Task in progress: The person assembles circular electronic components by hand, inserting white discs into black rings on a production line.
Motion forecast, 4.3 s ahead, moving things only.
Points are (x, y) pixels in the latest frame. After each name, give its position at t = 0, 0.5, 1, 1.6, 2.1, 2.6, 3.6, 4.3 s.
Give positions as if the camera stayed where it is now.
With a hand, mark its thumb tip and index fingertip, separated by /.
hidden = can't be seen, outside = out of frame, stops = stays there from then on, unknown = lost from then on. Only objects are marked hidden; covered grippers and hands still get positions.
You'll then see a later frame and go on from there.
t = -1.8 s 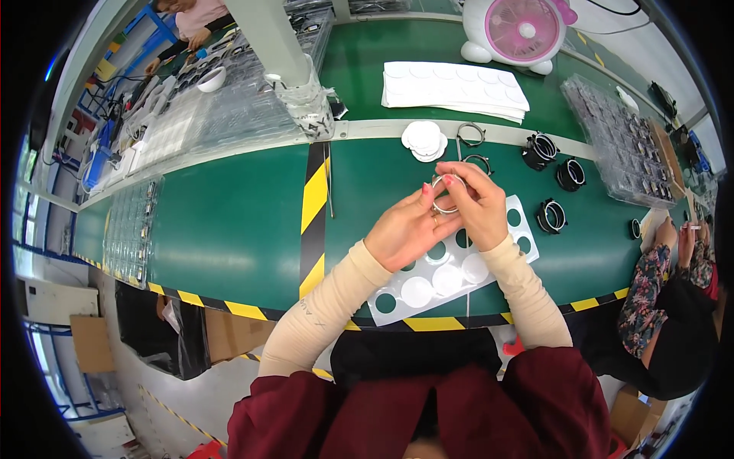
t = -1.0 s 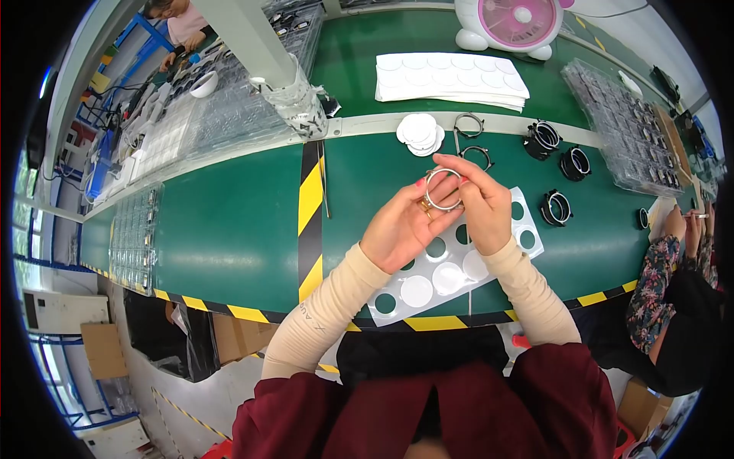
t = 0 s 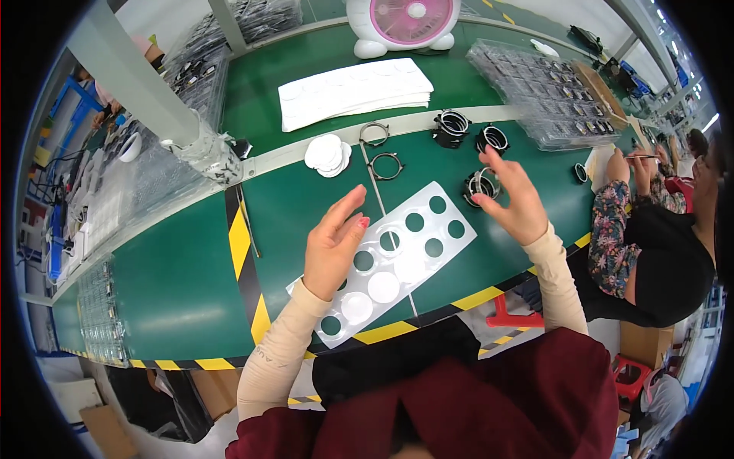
black ring with silver rim: (385, 166) (385, 166) (385, 166) (388, 163) (337, 183) (336, 203) (360, 211) (358, 210)
backing sheet with round holes: (384, 263) (390, 265) (353, 272) (378, 259) stops
white disc: (409, 266) (395, 274) (379, 282) (402, 279) (377, 202) (372, 166) (357, 210) (355, 211)
left hand: (363, 224)/(359, 189) (372, 267)/(365, 255) (358, 274)/(351, 251) (398, 169)/(411, 168) (344, 183)/(351, 179) (338, 214)/(348, 189) (330, 194)/(356, 195) (331, 193)/(354, 197)
right hand: (479, 198)/(488, 144) (397, 268)/(387, 222) (405, 283)/(363, 265) (397, 295)/(390, 285) (371, 218)/(368, 205) (371, 164)/(365, 167) (357, 207)/(366, 188) (356, 211)/(364, 199)

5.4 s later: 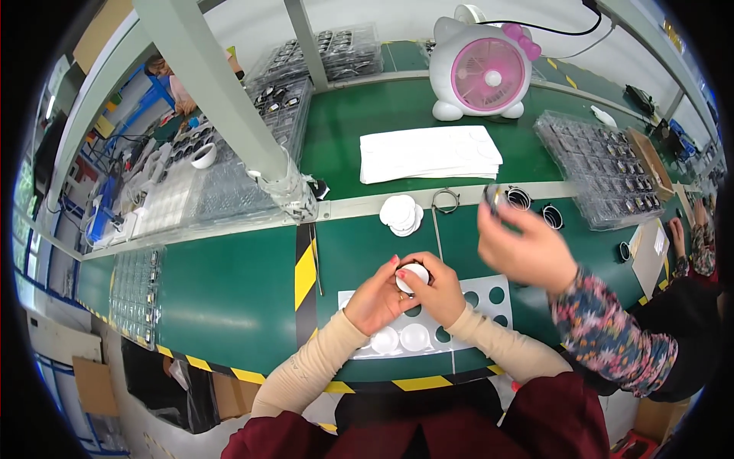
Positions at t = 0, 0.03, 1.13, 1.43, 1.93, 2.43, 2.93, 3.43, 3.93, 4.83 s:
black ring with silver rim: (412, 278) (412, 277) (386, 262) (387, 263) (385, 264) (423, 273) (421, 276) (418, 271) (394, 256) (531, 258)
white disc: (412, 278) (413, 277) (385, 262) (386, 263) (383, 264) (424, 273) (420, 277) (420, 274) (422, 246) hidden
left hand: (394, 258)/(413, 262) (394, 257)/(414, 262) (359, 243)/(392, 248) (361, 243)/(392, 248) (364, 246)/(395, 252) (402, 257)/(424, 258) (400, 256)/(423, 260) (398, 253)/(420, 258) (376, 246)/(386, 259) (401, 252)/(430, 261)
right hand: (404, 272)/(404, 262) (405, 273)/(406, 262) (453, 236)/(418, 249) (443, 236)/(419, 246) (423, 244)/(412, 239) (407, 279)/(408, 253) (409, 282)/(409, 265) (408, 282)/(407, 250) (426, 245)/(427, 242) (521, 260)/(540, 232)

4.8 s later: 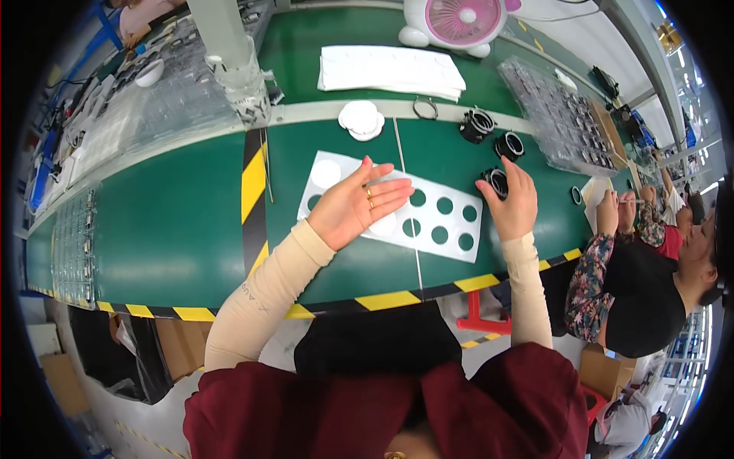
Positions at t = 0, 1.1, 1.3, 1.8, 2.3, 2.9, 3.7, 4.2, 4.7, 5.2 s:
black ring with silver rim: (425, 109) (425, 109) (425, 109) (425, 109) (405, 135) (376, 175) (375, 176) (376, 177) (373, 178) (381, 184)
backing sheet with round holes: (391, 208) (411, 223) (411, 222) (409, 235) stops
white disc: (326, 173) (350, 203) (349, 204) hidden hidden (409, 169) (377, 179) (379, 181) (375, 183) (384, 186)
left hand: (367, 158)/(395, 172) (353, 174)/(357, 188) (351, 174)/(358, 190) (357, 127)/(359, 122) (416, 113)/(414, 101) (365, 157)/(384, 157) (354, 154)/(377, 165) (353, 154)/(376, 166) (353, 155)/(375, 166) (364, 160)/(384, 170)
right hand: (486, 183)/(506, 158) (359, 200)/(361, 159) (358, 205)/(359, 168) (350, 238)/(346, 231) (351, 231)/(350, 220) (411, 169)/(407, 157) (377, 176)/(387, 157) (376, 178)/(388, 164) (373, 181)/(383, 166) (378, 171)/(378, 170)

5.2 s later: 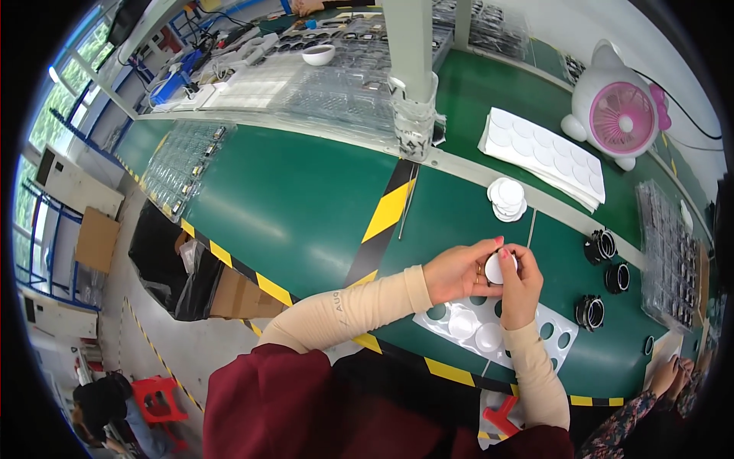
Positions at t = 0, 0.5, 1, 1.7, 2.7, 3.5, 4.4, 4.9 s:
black ring with silver rim: (500, 267) (499, 268) (499, 266) (501, 265) (496, 264) (494, 271) (491, 278) (484, 274)
white disc: (500, 267) (498, 267) (498, 267) (494, 264) (493, 260) (489, 271) (479, 289) (475, 281)
black watch case assembly: hidden hidden (567, 330) (567, 330) (571, 224) (371, 64) (417, 28) (407, 20)
right hand: (502, 253)/(502, 251) (503, 252)/(501, 252) (503, 252)/(500, 251) (500, 252)/(499, 246) (509, 251)/(498, 247) (505, 258)/(498, 255) (489, 276)/(492, 265) (480, 270)/(483, 260)

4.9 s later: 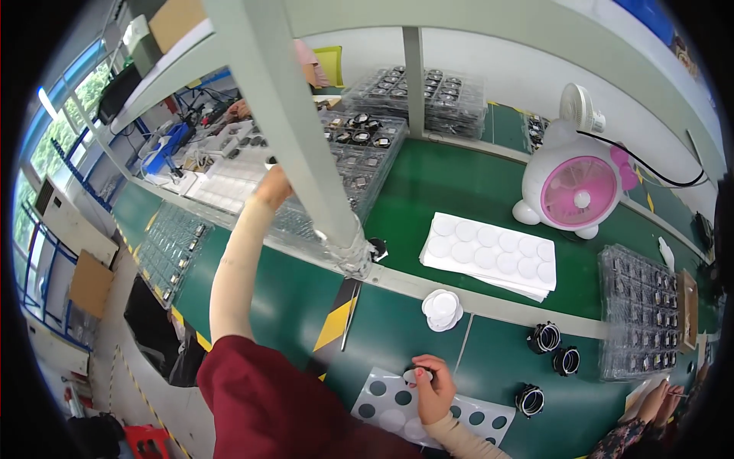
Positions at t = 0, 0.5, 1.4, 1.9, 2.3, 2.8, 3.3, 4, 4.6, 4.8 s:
black ring with silver rim: (417, 375) (428, 375) (421, 372) (419, 359) (415, 349) (417, 358) (491, 382) (558, 389) (585, 393) (585, 393)
white disc: (416, 376) (430, 373) (424, 369) (427, 374) (466, 299) (459, 309) stops
stack of black rings: (529, 400) (529, 400) (529, 400) (529, 400) (529, 400) (529, 400) (529, 400) (553, 391) (580, 394) (580, 394)
left hand: (299, 162)/(308, 157) (384, 351)/(408, 351) (415, 349)/(437, 357) (409, 334)/(414, 354) (407, 325)/(418, 344) (409, 337)/(429, 345) (413, 348)/(435, 360) (416, 355)/(434, 355) (395, 326)/(411, 335) (386, 322)/(404, 327)
right hand: (416, 370)/(419, 362) (434, 370)/(432, 360) (420, 375)/(429, 348) (425, 370)/(425, 366) (473, 306)/(479, 292) (431, 349)/(427, 333) (477, 387)/(505, 361) (540, 396)/(582, 378) (422, 357)/(428, 357) (418, 358)/(423, 358)

